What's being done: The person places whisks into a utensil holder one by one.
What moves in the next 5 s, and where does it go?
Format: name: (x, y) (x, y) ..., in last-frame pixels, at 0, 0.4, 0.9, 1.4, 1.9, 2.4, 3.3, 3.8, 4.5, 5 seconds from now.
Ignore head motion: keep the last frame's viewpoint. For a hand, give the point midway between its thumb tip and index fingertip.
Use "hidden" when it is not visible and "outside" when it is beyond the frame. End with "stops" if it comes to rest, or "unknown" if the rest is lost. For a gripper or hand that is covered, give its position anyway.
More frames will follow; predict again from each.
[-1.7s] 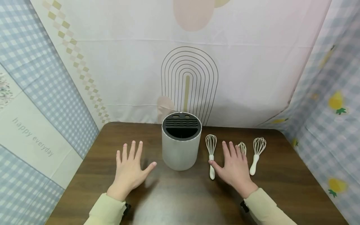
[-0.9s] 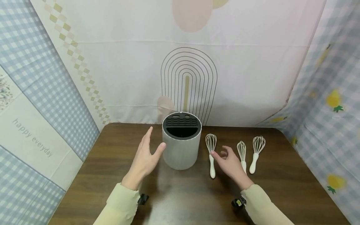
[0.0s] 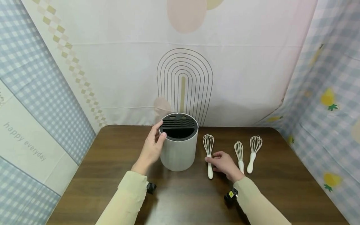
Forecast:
white balloon whisk: (209, 156) (210, 156) (211, 156) (211, 156) (214, 155) (224, 136) (222, 114) (204, 116) (191, 122) (185, 131)
right hand: (211, 156) (211, 159) (212, 160) (212, 159) (214, 159) (222, 140) (218, 116) (202, 118) (192, 121) (190, 122)

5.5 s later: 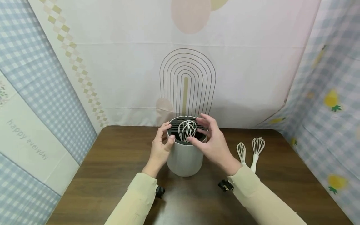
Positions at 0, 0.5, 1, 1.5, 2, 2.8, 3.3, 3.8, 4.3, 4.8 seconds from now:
white balloon whisk: (256, 155) (256, 155) (256, 155) (256, 155) (255, 155) (256, 155) (261, 151) (256, 133) (243, 122) (217, 119)
right hand: (197, 126) (225, 138) (245, 149) (258, 152) (260, 154) (257, 159) (261, 154) (254, 137) (238, 127) (211, 124)

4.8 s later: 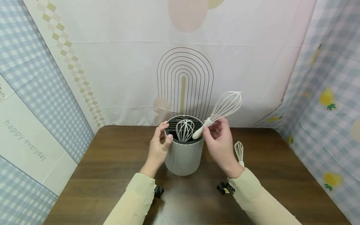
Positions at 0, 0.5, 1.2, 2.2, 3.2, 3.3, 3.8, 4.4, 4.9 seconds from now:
white balloon whisk: (214, 118) (195, 124) (187, 133) (186, 136) stops
right hand: (209, 123) (193, 130) (192, 129) (211, 134) (242, 155) (242, 156) (243, 161) stops

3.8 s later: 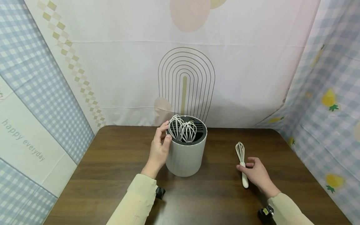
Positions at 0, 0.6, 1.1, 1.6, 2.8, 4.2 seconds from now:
slim white whisk: (242, 164) (242, 164) (242, 164) (240, 154) (230, 116) (208, 123)
right hand: (245, 162) (245, 164) (245, 164) (240, 155) (226, 118) (207, 121)

